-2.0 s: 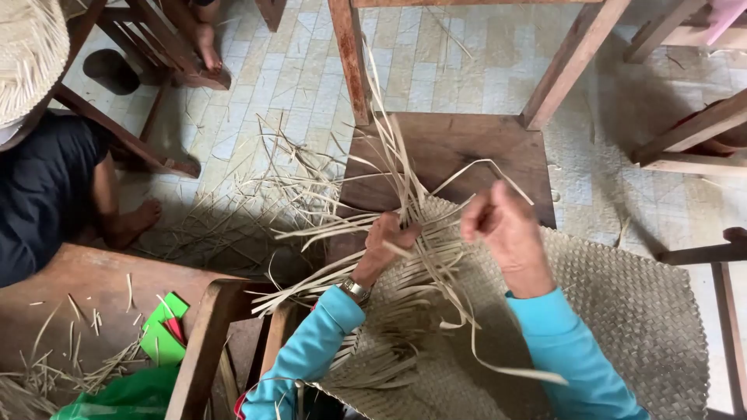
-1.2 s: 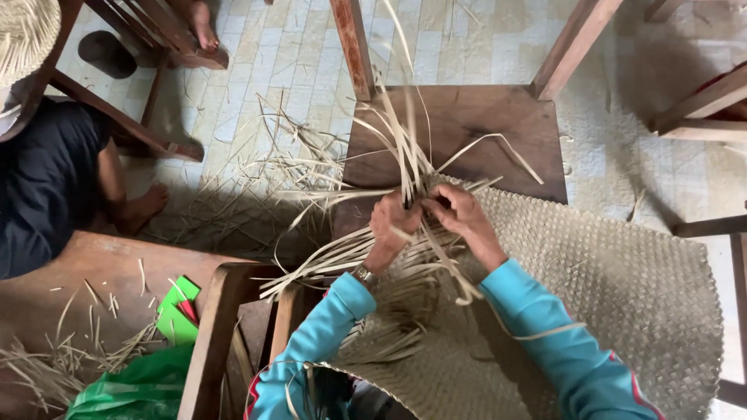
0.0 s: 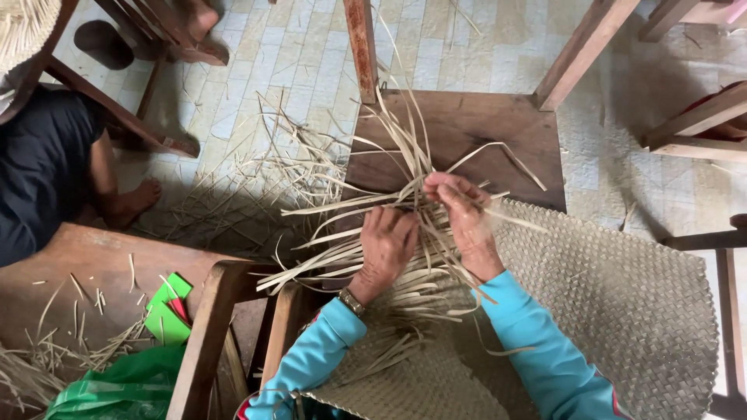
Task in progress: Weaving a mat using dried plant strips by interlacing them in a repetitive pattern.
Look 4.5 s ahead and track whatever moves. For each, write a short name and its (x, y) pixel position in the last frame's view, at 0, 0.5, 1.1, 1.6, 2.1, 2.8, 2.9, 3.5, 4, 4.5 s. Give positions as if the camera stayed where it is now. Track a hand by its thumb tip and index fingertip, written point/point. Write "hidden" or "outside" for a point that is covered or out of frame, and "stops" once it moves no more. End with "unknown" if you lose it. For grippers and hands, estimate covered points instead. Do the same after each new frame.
partly woven straw mat with loose strip ends: (465, 294) (456, 290) (453, 291) (449, 280) (444, 279) (452, 292) stops
left hand: (415, 224)/(413, 220) (406, 224)/(406, 210) (397, 211)/(398, 208) (410, 211)/(408, 216) (405, 218)/(401, 222) (406, 218)/(400, 217) (406, 215)/(402, 217) (407, 209)/(403, 217) (411, 208)/(407, 209) (405, 210)/(402, 211)
right hand: (441, 183)/(433, 175) (431, 217)/(430, 183) (424, 221)/(405, 207) (403, 201)/(403, 194) (404, 195)/(405, 203) (416, 205)/(412, 203) (416, 209)/(413, 209) (432, 190)/(433, 198) (415, 195)/(422, 197) (408, 201)/(409, 202)

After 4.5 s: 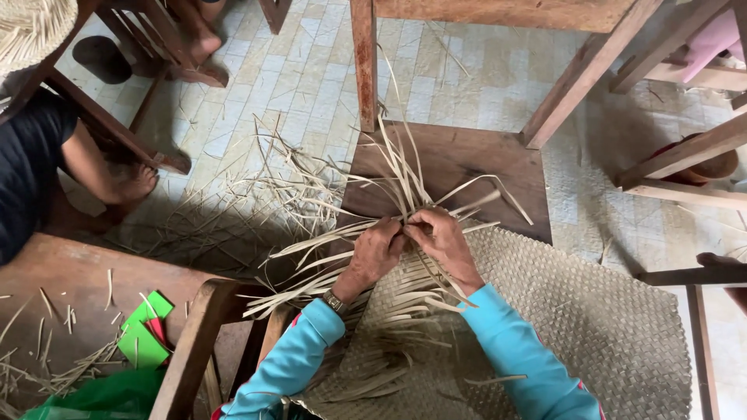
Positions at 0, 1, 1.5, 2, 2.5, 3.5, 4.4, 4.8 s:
left hand: (402, 237)/(398, 238) (400, 235)/(404, 239) (409, 233)/(406, 243) (404, 228)/(404, 237) (409, 237)/(402, 240) (416, 237)/(411, 246) (418, 230)/(412, 233) (414, 234)/(408, 240)
right hand: (406, 227)/(407, 228) (410, 235)/(413, 238) (414, 246)/(409, 240) (419, 238)/(415, 240) (412, 228)/(409, 230) (428, 245)/(421, 234) (419, 222)/(418, 217) (423, 238)/(420, 229)

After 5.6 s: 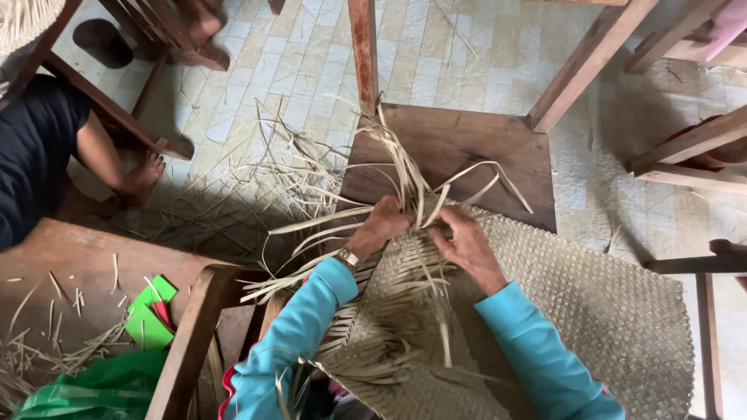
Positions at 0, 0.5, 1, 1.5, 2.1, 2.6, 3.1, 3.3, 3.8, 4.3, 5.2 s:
left hand: (417, 218)/(415, 220) (420, 224)/(419, 216) (417, 220)/(412, 221) (421, 217)/(411, 224) (426, 213)/(423, 219) (416, 220)/(404, 231) (419, 216)/(404, 228) (418, 214)/(407, 216) (412, 217)/(398, 216) (403, 229)/(408, 217) (395, 225)/(392, 227)
right hand: (430, 230)/(425, 219) (429, 212)/(420, 211) (434, 184)/(432, 185) (425, 210)/(427, 208) (419, 225)/(420, 225) (427, 206)/(425, 208) (428, 213)/(425, 206) (423, 214)/(429, 214) (419, 212)/(422, 212) (419, 210)/(412, 208) (413, 220)/(408, 208)

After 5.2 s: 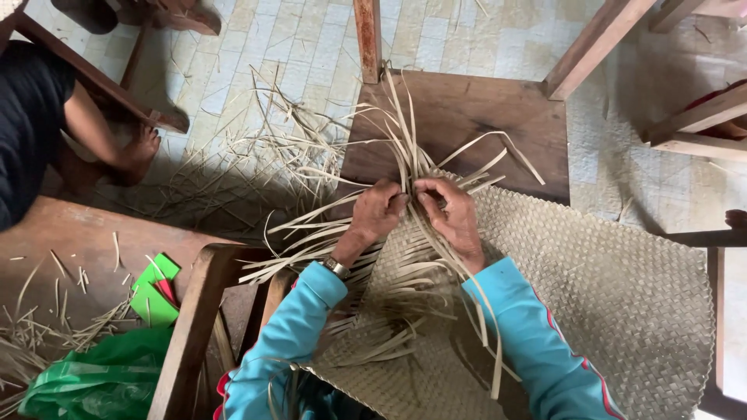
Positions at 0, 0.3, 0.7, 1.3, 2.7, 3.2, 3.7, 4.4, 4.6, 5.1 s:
left hand: (401, 199)/(398, 202) (402, 205)/(400, 200) (408, 207)/(402, 206) (412, 204)/(408, 198) (413, 200)/(407, 199) (405, 198)/(404, 202) (404, 196)/(404, 200) (403, 196)/(401, 208) (407, 190)/(402, 194) (414, 185)/(411, 197)
right hand: (422, 193)/(416, 181) (405, 184)/(404, 177) (406, 178)/(410, 181) (434, 199)/(435, 205) (423, 189)/(422, 194) (439, 190)/(440, 189) (417, 184)/(408, 178) (416, 205)/(416, 203) (418, 208)/(420, 207) (429, 215)/(428, 194)

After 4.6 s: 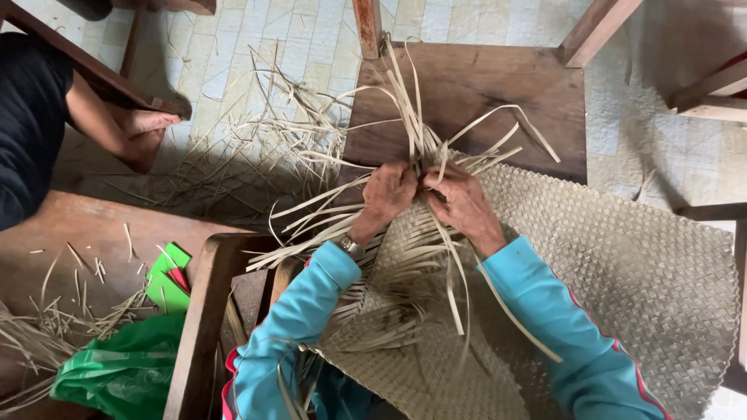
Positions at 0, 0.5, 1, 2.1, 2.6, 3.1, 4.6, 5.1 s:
left hand: (410, 173)/(405, 178) (417, 168)/(415, 181) (414, 172)/(414, 179) (420, 178)/(414, 189) (423, 172)/(422, 188) (426, 179)/(424, 180) (424, 174)/(419, 177) (430, 172)/(424, 180)
right hand: (422, 193)/(424, 191) (433, 198)/(432, 177) (432, 178)/(424, 179) (426, 185)/(424, 188) (430, 192)/(430, 185) (424, 167)/(425, 162) (426, 164)/(421, 160) (438, 167)/(443, 170)

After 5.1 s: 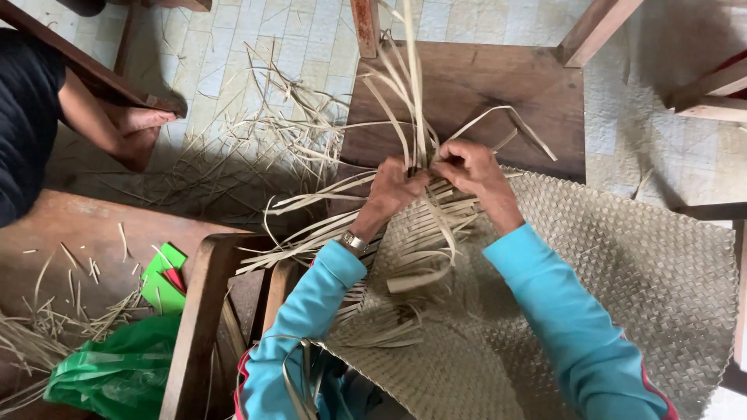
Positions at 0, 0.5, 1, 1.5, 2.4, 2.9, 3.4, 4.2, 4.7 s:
partly woven straw mat with loose strip ends: (472, 262) (472, 259) (466, 265) (467, 263) (472, 265) (475, 265) (455, 261) (456, 263) (465, 267)
left hand: (428, 172)/(422, 181) (427, 171)/(421, 183) (432, 177)/(413, 194) (424, 184)/(410, 172) (426, 174)/(415, 181) (424, 169)/(409, 183) (417, 168)/(405, 174) (400, 180)/(396, 179) (404, 184)/(407, 179)
right hand: (436, 167)/(441, 170) (443, 191)/(443, 188) (437, 172)/(434, 167) (438, 180)/(433, 168) (431, 179)/(436, 179) (494, 186)/(495, 186) (428, 153)/(428, 150) (412, 202)/(407, 170) (421, 207)/(411, 199)

